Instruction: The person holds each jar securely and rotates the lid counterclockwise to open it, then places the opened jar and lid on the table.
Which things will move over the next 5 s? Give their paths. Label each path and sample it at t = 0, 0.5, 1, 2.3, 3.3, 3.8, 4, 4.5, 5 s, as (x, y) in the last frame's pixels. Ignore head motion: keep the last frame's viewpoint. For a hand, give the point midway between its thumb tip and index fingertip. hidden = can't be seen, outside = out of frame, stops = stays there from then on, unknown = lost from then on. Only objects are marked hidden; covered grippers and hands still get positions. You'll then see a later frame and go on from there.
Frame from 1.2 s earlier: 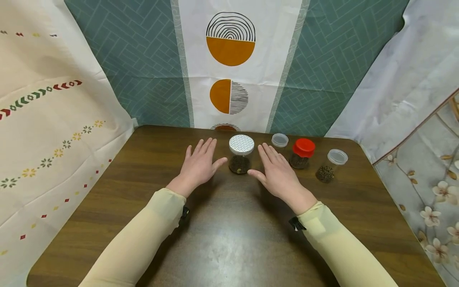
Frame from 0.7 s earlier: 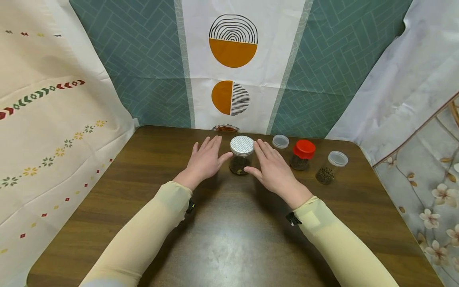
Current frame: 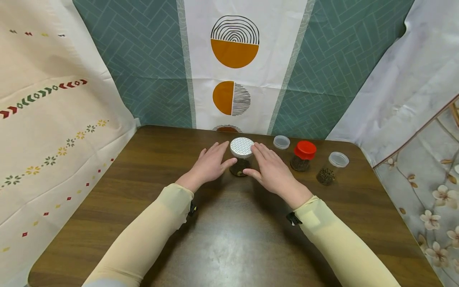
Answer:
clear jar with dark contents: (240, 163) (238, 170) (236, 179) (234, 181) (236, 178) (236, 177) stops
white patterned jar lid: (242, 147) (239, 152) (237, 161) (236, 164) (243, 163) stops
right hand: (247, 159) (245, 167) (243, 177) (240, 179) (247, 180) (247, 181) (248, 181) (246, 181) (245, 166)

